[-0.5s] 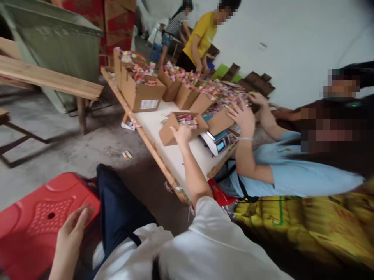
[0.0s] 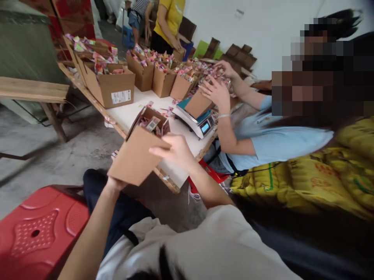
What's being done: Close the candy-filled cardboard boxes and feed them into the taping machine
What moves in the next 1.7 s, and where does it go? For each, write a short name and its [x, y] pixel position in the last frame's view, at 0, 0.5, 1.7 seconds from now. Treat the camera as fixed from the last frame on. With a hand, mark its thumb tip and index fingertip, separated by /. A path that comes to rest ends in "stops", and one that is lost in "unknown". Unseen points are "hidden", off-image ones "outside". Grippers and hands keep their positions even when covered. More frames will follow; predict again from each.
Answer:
small brown cardboard candy box: [140, 148] outside outside
left hand: [114, 155]/[130, 155] outside/[15, 251] outside
right hand: [149, 147]/[168, 151] [52, 246]/[64, 232] outside

